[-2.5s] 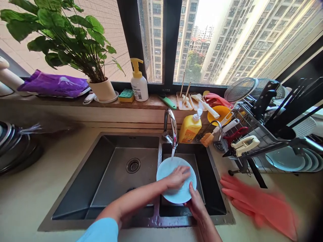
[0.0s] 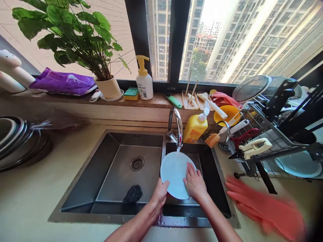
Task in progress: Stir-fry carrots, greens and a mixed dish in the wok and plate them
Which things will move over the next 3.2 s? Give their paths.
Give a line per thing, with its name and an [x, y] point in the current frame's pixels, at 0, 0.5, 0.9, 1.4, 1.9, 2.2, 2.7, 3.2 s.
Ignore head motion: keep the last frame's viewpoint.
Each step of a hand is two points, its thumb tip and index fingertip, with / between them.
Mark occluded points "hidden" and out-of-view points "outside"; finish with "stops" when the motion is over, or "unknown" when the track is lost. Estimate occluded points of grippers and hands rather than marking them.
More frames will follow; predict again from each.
white plate: [178, 175] [177, 171] [189, 172] [186, 164] [179, 165] [189, 172] [180, 171] [191, 173]
left hand: [172, 183]/[174, 175] [170, 181]/[171, 174] [178, 177]/[178, 176] [181, 164]/[183, 168] [170, 174]/[171, 177] [163, 178]/[163, 181] [167, 147]/[171, 141] [172, 148]/[178, 143]
right hand: [184, 179]/[184, 167] [193, 171]/[193, 165] [199, 181]/[196, 176] [195, 171]/[193, 165] [192, 173]/[187, 164] [197, 177]/[195, 176] [189, 175]/[186, 173] [201, 180]/[199, 177]

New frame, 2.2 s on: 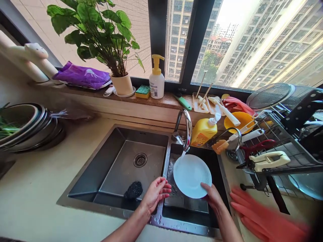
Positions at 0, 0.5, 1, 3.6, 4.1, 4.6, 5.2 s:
white plate: [192, 176] [183, 174] [195, 177] hidden [196, 190] [195, 190] [200, 192]
left hand: [167, 179]/[166, 182] [173, 148]/[177, 143] [177, 149]/[184, 146] [189, 213]/[187, 199] [192, 193]/[191, 177] [195, 212]/[196, 214] [197, 212]/[199, 211]
right hand: [200, 182]/[198, 181] [192, 180]/[189, 177] [205, 187]/[202, 182] unknown

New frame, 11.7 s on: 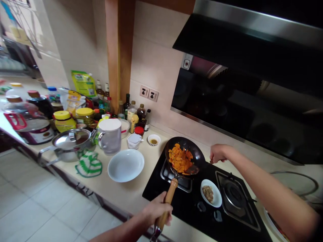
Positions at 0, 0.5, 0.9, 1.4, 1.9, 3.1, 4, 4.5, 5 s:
metal spatula with wooden handle: [200, 167] [207, 158] [201, 157] [192, 155] [193, 155] [200, 156] [198, 159] [196, 162] [193, 157]
sliced carrots: [180, 159] [179, 158] [178, 157] [177, 155] [183, 156] [180, 153] [176, 154] [174, 155] [180, 157]
left hand: [176, 207]/[171, 199] [172, 207]/[172, 194] stops
right hand: [215, 164]/[214, 162] [221, 156]/[217, 159] unknown

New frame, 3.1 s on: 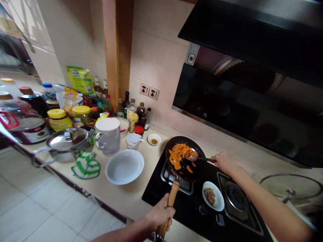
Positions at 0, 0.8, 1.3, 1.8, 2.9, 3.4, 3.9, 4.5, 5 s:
metal spatula with wooden handle: [203, 159] [201, 163] [200, 165] [195, 159] [202, 192] hidden hidden [191, 168] [191, 168]
sliced carrots: [182, 155] [178, 156] [175, 157] [181, 160] [182, 159] hidden hidden [183, 162] [183, 162]
left hand: [176, 211]/[171, 197] [175, 212]/[173, 198] [175, 212]/[170, 195] [176, 212]/[172, 197] [174, 212]/[171, 197] [176, 209]/[172, 199] [173, 203]/[168, 204] stops

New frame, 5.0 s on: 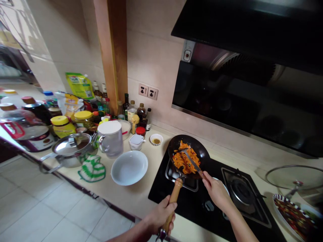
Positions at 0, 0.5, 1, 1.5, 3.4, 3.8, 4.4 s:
metal spatula with wooden handle: [194, 165] [196, 164] [196, 167] [194, 165] [205, 178] [212, 179] [216, 192]
translucent water pitcher with white lid: [111, 139] [111, 139] [111, 139] [111, 139] hidden [127, 139] [160, 158]
right hand: [205, 178]/[203, 172] [206, 182]/[205, 175] [207, 186]/[205, 178] [202, 177]/[201, 172] [213, 201]/[204, 200] [217, 198]/[212, 198] [225, 220]/[215, 217]

